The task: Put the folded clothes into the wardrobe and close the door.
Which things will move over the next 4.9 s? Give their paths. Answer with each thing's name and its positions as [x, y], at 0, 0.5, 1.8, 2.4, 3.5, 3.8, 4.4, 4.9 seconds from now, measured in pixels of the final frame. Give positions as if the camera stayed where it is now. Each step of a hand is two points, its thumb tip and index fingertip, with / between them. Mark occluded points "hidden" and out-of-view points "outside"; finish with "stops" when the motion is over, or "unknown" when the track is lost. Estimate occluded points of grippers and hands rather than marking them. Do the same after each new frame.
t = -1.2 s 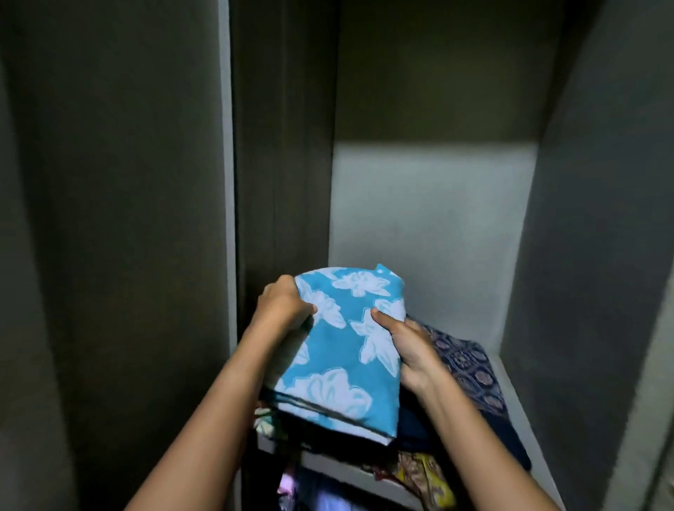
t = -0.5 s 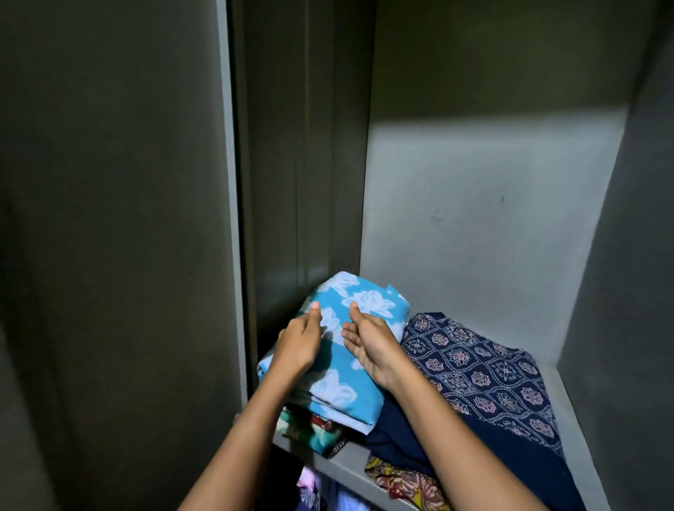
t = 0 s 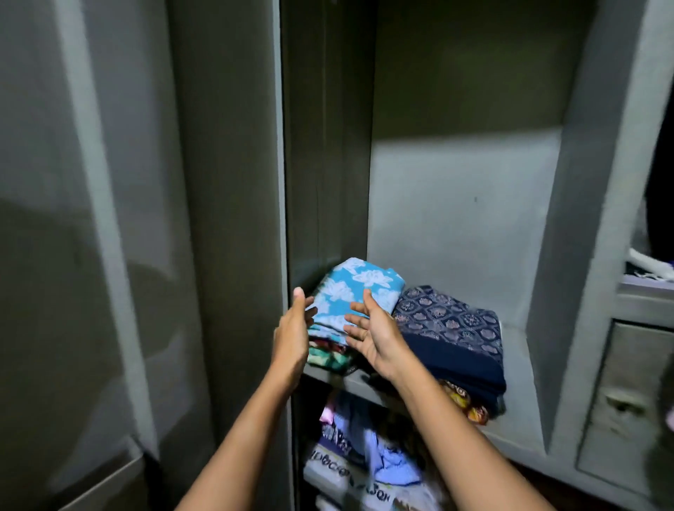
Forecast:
mirrored wardrobe door: [142, 253] [142, 253] [117, 331] [220, 441] [422, 354] [426, 363] [452, 465] hidden
left hand: [304, 283]/[325, 301] [91, 454]/[154, 420] outside outside [581, 459]/[536, 447] [587, 459]/[538, 439] outside unknown
right hand: [362, 291]/[343, 305] [288, 408]/[254, 421] outside outside [649, 498]/[581, 480] [623, 510]/[569, 487] outside unknown

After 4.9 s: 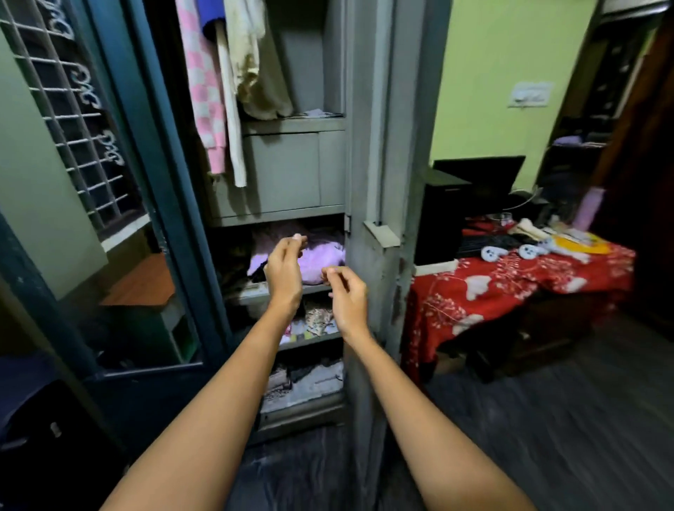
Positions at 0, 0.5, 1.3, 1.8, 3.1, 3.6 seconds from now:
plain teal metal wardrobe door: [388, 221] [382, 229] [290, 206] [283, 197] [297, 198] [293, 199]
left hand: [301, 235]/[310, 241] [411, 263]/[411, 225] [226, 257]/[228, 210] [205, 226]/[193, 192] [206, 217]/[191, 183] [205, 213]/[192, 183]
right hand: [326, 269]/[318, 276] [437, 261]/[409, 254] [271, 263]/[282, 240] [225, 242]/[239, 219] [238, 246]/[222, 217] [230, 231]/[230, 209]

